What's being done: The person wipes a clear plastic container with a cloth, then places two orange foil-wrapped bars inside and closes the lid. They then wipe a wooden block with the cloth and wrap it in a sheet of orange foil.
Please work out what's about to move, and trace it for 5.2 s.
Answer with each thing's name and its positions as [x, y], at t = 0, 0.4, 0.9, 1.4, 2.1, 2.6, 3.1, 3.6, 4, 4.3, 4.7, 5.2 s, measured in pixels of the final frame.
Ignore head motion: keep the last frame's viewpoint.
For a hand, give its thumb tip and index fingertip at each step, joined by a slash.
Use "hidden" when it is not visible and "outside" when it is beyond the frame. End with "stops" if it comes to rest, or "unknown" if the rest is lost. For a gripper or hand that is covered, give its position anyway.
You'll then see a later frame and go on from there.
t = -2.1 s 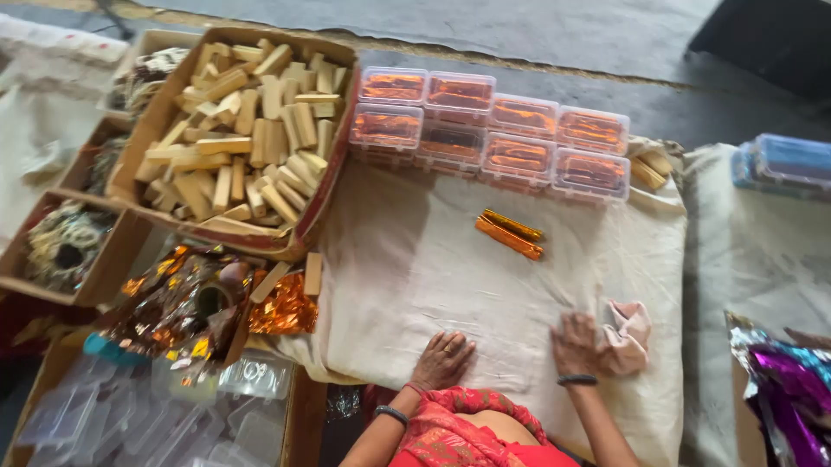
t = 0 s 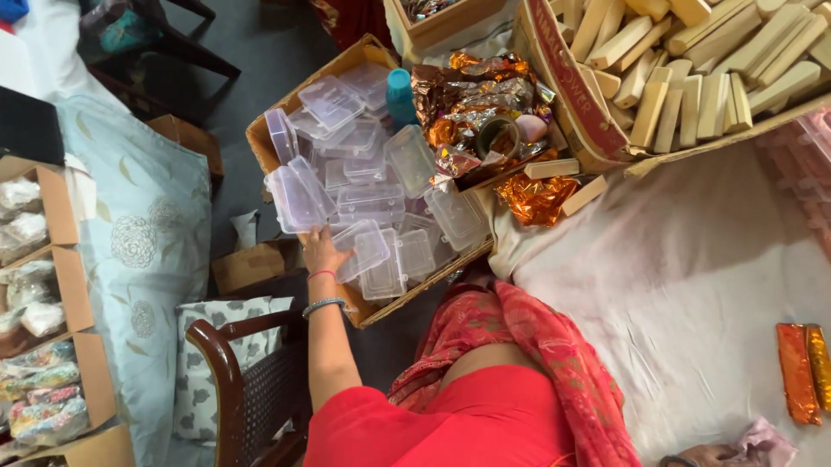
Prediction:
clear plastic container with hinged lid: [360, 249] [370, 270] hidden hidden [675, 371] [649, 351] [664, 371] [653, 358] [666, 367] stops
pale pink cloth: [763, 445] [749, 461] outside outside outside [722, 383] [685, 339] [728, 394] [680, 358] [752, 449] outside outside
left hand: [352, 243]/[321, 222] [362, 279]/[344, 241] unknown
right hand: [697, 426]/[720, 426] [713, 431]/[735, 440] [708, 461]/outside outside outside [692, 391]/[709, 386] [645, 343]/[660, 334] [692, 394]/[697, 385] [642, 365]/[649, 348] [718, 456]/[724, 430] [656, 416]/[720, 408] [648, 418]/[715, 384]

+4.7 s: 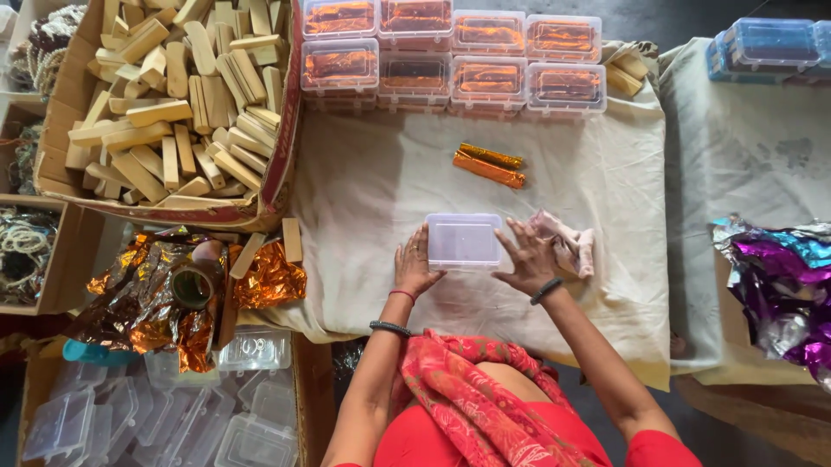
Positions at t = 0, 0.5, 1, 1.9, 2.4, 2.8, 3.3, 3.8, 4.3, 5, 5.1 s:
pale pink cloth: [565, 244] [565, 244] [565, 244] [565, 244] [570, 248] [563, 244] [575, 233] [558, 223] [546, 228] [423, 225] [438, 214]
left hand: [446, 274]/[423, 223] [454, 271]/[425, 234] [451, 270]/[426, 236] [442, 225]/[439, 216] [418, 223]/[430, 226] [415, 232]/[425, 232] [415, 235]/[425, 235] [414, 234]/[422, 235] [404, 228]/[417, 223] [408, 223]/[433, 217] [407, 224]/[433, 217]
right hand: [493, 272]/[498, 228] [494, 277]/[484, 219] [496, 276]/[486, 222] [495, 216]/[490, 221] [593, 232]/[600, 217] [577, 240]/[623, 231] [619, 221]/[631, 212] [542, 230]/[548, 216] [537, 238]/[543, 219] [435, 236]/[425, 220] [442, 233]/[431, 214]

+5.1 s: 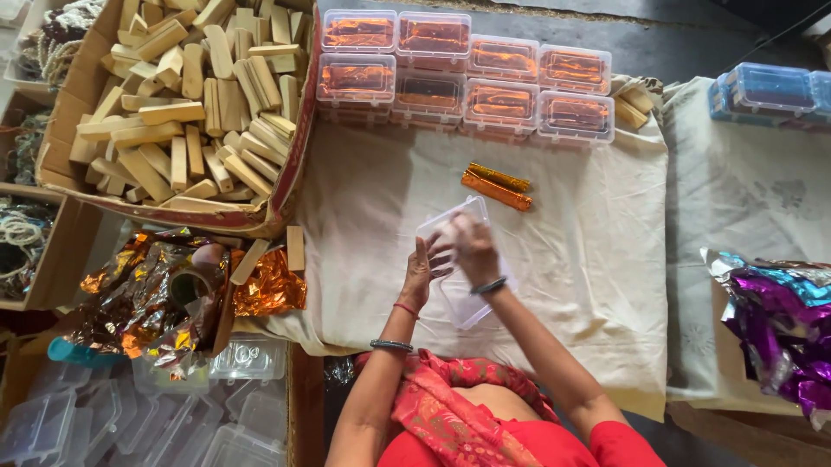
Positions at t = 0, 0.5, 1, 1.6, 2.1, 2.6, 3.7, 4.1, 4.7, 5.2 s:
clear plastic container with hinged lid: [462, 265] [466, 243] [454, 251] [453, 233] [465, 241] [470, 226] [455, 233] [432, 252] [434, 255] [442, 248]
pale pink cloth: [454, 231] [446, 252] [477, 246] [448, 259] [473, 241] hidden hidden [466, 238] [453, 239] [431, 281]
left hand: [418, 238]/[443, 232] [417, 232]/[437, 224] [418, 230]/[431, 221] [428, 243]/[438, 243] [451, 250]/[451, 241] [450, 250]/[452, 231] [437, 263]/[437, 242] [406, 256]/[413, 247] [415, 263]/[423, 257] [415, 262]/[422, 257]
right hand: [452, 249]/[443, 229] [455, 262]/[442, 245] [479, 264]/[470, 247] [445, 269]/[445, 253] [467, 250]/[466, 241] [449, 261]/[445, 252] [441, 287]/[430, 276] [467, 258]/[463, 235] [454, 262]/[447, 240] [442, 295]/[426, 285]

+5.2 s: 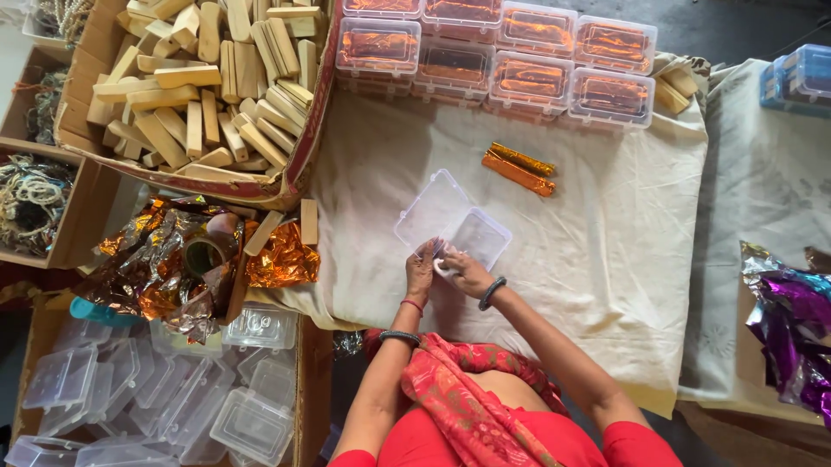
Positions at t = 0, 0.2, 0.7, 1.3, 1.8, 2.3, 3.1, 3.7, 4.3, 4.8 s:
clear plastic container with hinged lid: [460, 230] [462, 233] [477, 231] [510, 223] [517, 236] [448, 222] [465, 233] [480, 234] [463, 230] [466, 239]
pale pink cloth: [445, 263] [460, 259] [487, 231] hidden hidden [514, 255] [509, 218] [467, 261] [534, 261] [492, 260]
left hand: [430, 242]/[438, 238] [433, 242]/[440, 239] [459, 237]/[459, 225] [472, 240]/[481, 220] [474, 251]/[489, 232] [419, 223]/[424, 217] [425, 236]/[433, 230] [448, 234]/[452, 221] [436, 209]/[438, 209] [438, 238]/[417, 214]
right hand: [456, 277]/[440, 266] [467, 272]/[459, 264] [486, 244]/[482, 223] [489, 243]/[484, 231] [467, 258]/[466, 245] [520, 266]/[520, 251] [529, 224]/[522, 214] [465, 237]/[449, 242] [545, 240]/[545, 247] [497, 248]/[506, 250]

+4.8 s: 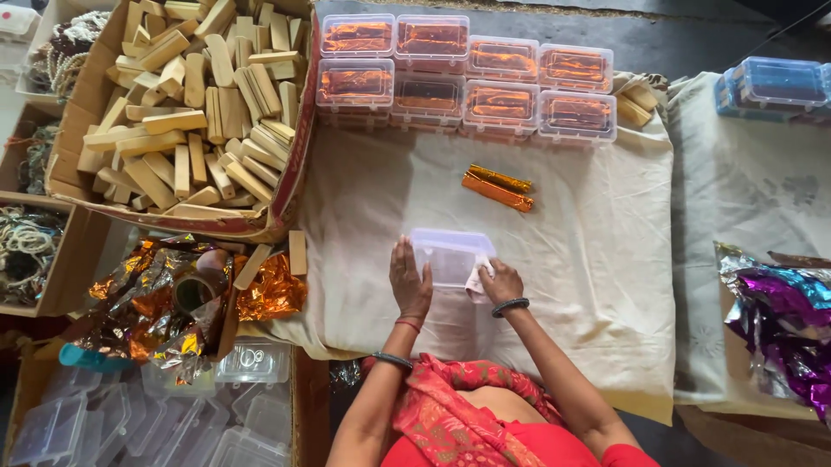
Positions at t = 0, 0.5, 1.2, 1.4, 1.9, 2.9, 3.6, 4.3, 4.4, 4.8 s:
pale pink cloth: [478, 278] [478, 285] [481, 293] [481, 292] [481, 292] [582, 270] stops
orange foil-wrapped bar: [497, 193] [497, 193] [497, 193] [497, 193] [497, 193] [497, 193] [488, 191] [492, 222] [466, 235] [438, 263]
left hand: [423, 259]/[401, 238] [425, 266]/[408, 248] [426, 253]/[426, 242] [426, 254]/[422, 256] [428, 236]/[428, 226] [432, 258]/[427, 234] [429, 257]/[426, 235] [424, 255]/[422, 233] [422, 258]/[420, 228] [414, 262]/[421, 228]
right hand: [481, 266]/[490, 267] [481, 271]/[487, 261] [479, 281]/[490, 274] [481, 281]/[489, 274] [480, 280]/[489, 283] [547, 244]/[559, 227] [503, 208]/[507, 201] [503, 235]/[504, 218] [484, 249]/[482, 232] [460, 271]/[450, 262]

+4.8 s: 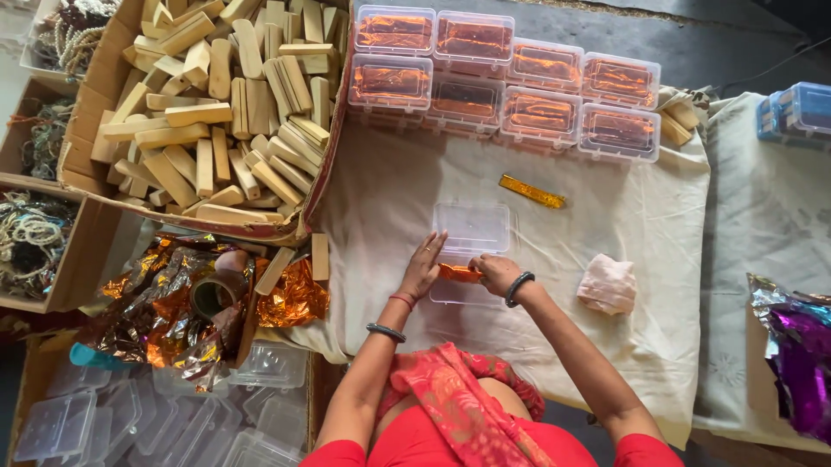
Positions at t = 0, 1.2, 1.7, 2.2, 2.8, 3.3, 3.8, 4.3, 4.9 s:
clear plastic container with hinged lid: [470, 257] [466, 255] [470, 253] [466, 252] [477, 245] stops
orange foil-wrapped bar: [462, 272] [470, 258] [472, 256] [466, 254] [475, 247] stops
golden-orange foil-wrapped bar: [531, 191] [531, 191] [531, 191] [522, 189] [534, 203] [531, 251] [470, 263] stops
left hand: [434, 266]/[444, 231] [446, 266]/[445, 260] [442, 264]/[444, 254] [434, 266]/[425, 254] [440, 244]/[438, 238] [429, 248]/[428, 244] [451, 270]/[449, 251] [451, 270]/[450, 262] [450, 269]/[448, 254]
right hand: [480, 278]/[471, 267] [497, 256]/[497, 253] [501, 262]/[501, 249] [531, 197]/[535, 182] [537, 219]/[544, 204] [535, 258]/[530, 246] [482, 275]/[476, 256] [504, 276]/[502, 264] [503, 274]/[502, 262]

